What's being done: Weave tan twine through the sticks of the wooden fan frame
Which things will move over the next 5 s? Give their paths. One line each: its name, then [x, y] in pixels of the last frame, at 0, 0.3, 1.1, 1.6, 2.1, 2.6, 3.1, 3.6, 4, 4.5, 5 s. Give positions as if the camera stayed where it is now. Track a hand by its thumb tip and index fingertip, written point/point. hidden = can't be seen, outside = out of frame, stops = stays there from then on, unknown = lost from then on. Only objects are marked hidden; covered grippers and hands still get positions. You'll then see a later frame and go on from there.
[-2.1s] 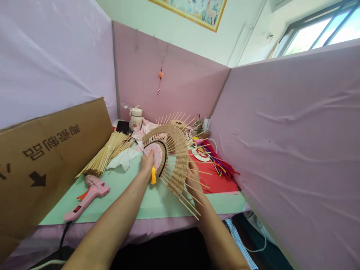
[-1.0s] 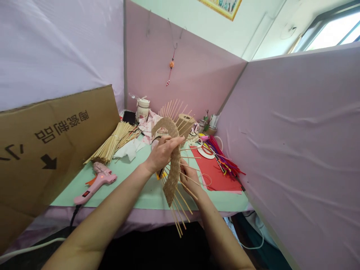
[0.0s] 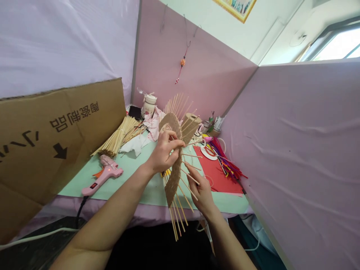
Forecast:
wooden fan frame with woven twine: [173, 144] [174, 142] [169, 135] [169, 135] [174, 134] [178, 132] [177, 134] [175, 130] [177, 127] [176, 130] [173, 130]
tan twine strand: [187, 164] [186, 163] [190, 170] [192, 174] [201, 171] [216, 171] [195, 175] [193, 173] [196, 176] [191, 175] [191, 173]
left hand: [178, 148]/[185, 146] [181, 156]/[185, 147] [183, 150]/[183, 146] [184, 157]/[186, 156] [188, 155]/[189, 155] [190, 154]/[191, 154] [192, 155]/[192, 153] [190, 134]/[186, 138] [190, 129]/[188, 133] [187, 138]/[186, 139] [186, 149]/[184, 141]
right hand: [189, 176]/[183, 163] [189, 177]/[184, 164] [194, 175]/[188, 167] [194, 174]/[187, 168] [207, 172]/[202, 168] [226, 174]/[221, 172] [194, 172]/[193, 177] [194, 163]/[191, 160] [202, 179]/[197, 164] [190, 179]/[185, 168] [191, 178]/[187, 169]

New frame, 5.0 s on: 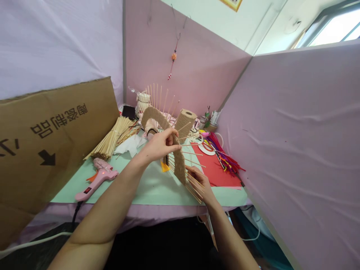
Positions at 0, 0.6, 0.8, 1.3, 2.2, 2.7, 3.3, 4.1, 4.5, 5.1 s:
tan twine strand: [187, 171] [209, 166] [212, 168] [210, 172] [188, 170] [188, 173] [204, 187] [193, 177] [198, 188] [200, 189]
left hand: [180, 147]/[178, 139] [180, 148]/[178, 142] [181, 148]/[179, 143] [182, 149]/[179, 144] [183, 159]/[183, 136] stops
right hand: [188, 175]/[184, 167] [210, 167]/[208, 168] [214, 170]/[212, 172] [215, 174]/[212, 176] [184, 168]/[186, 174] [187, 171]/[189, 176] [208, 191]/[205, 190] [187, 176]/[191, 180] [189, 174]/[187, 173] [188, 172]/[189, 175]

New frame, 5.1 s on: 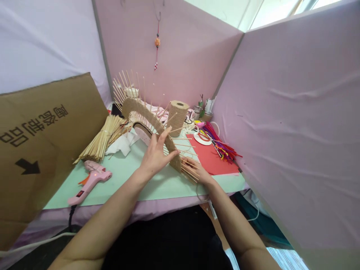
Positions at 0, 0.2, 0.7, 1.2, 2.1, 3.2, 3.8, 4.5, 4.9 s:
wooden fan frame with woven twine: [156, 125] [157, 123] [165, 120] [172, 119] [173, 119] [172, 118] [173, 122] [178, 123] [179, 123]
tan twine strand: [195, 180] [193, 184] [187, 163] [192, 178] [189, 176] [199, 172] [186, 183] [188, 181] [207, 183]
left hand: [177, 151]/[169, 129] [173, 156]/[161, 138] [172, 169]/[176, 153] [180, 151]/[188, 140] [182, 154]/[191, 145] [180, 152]/[189, 142] [181, 157]/[189, 156] [185, 157]/[196, 158] [186, 156]/[196, 157]
right hand: [181, 165]/[184, 168] [182, 163]/[185, 166] [186, 156]/[189, 158] [189, 151]/[193, 154] [190, 166]/[189, 165] [199, 173]/[203, 178] [182, 167]/[187, 171] [192, 174]/[198, 181] [212, 184]/[211, 187]

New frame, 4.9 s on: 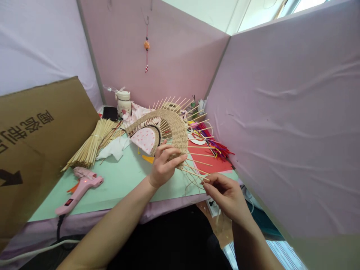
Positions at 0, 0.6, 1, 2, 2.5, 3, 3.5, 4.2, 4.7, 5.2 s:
tan twine strand: [199, 182] [195, 188] [177, 180] [195, 178] [203, 178] [214, 169] [189, 161] [211, 166] [209, 163] [199, 165]
left hand: [178, 157]/[187, 157] [178, 156]/[187, 157] [175, 156]/[183, 155] [188, 172]/[189, 165] [182, 167]/[187, 168] stops
right hand: [203, 183]/[203, 186] [197, 196]/[196, 200] [178, 174]/[180, 181] [200, 158]/[200, 162] [204, 175]/[208, 179] [217, 169]/[217, 174] [189, 146]/[189, 150] [212, 163]/[214, 166] [213, 154]/[214, 157] [199, 153]/[200, 155]

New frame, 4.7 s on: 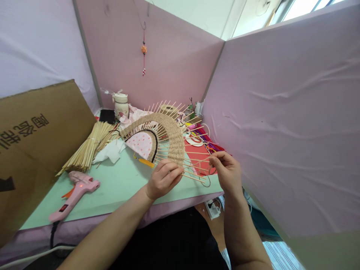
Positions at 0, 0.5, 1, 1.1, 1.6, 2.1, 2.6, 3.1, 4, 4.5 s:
tan twine strand: [206, 164] [196, 166] [184, 157] [184, 157] [183, 159] [184, 160] [184, 161] [185, 170] [185, 153] [185, 150]
left hand: [180, 173]/[185, 169] [180, 172]/[185, 168] [178, 170]/[183, 164] [176, 169]/[184, 166] [175, 171]/[183, 172] [175, 170]/[183, 169] [177, 168]/[185, 162] [176, 169]/[183, 164] [173, 170]/[184, 165] [179, 174]/[191, 167]
right hand: [210, 155]/[210, 159] [196, 154]/[197, 157] [180, 147]/[182, 153] [181, 148]/[184, 153] [180, 149]/[182, 153] [182, 150]/[183, 154] [181, 151]/[183, 155] [191, 154]/[193, 157] [185, 143]/[185, 146] [182, 143]/[183, 145]

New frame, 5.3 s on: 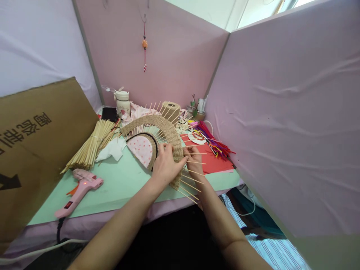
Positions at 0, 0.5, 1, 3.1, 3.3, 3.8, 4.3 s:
wooden fan frame with woven twine: [164, 128] [160, 128] [160, 127] [168, 136] [169, 136] [169, 141] [165, 141]
tan twine strand: [185, 154] [187, 166] [193, 165] hidden [183, 141] [180, 146] [175, 147]
crumpled white tissue: [112, 150] [112, 150] [112, 150] [114, 153] [116, 153] [140, 147] [138, 146]
left hand: [184, 156]/[174, 151] [181, 159]/[175, 154] [181, 160]/[174, 154] [172, 152]/[172, 146] [172, 156]/[171, 148] [172, 164]/[167, 150] [169, 165]/[165, 145]
right hand: [183, 148]/[184, 150] [188, 153]/[189, 155] [205, 151]/[207, 151] unknown

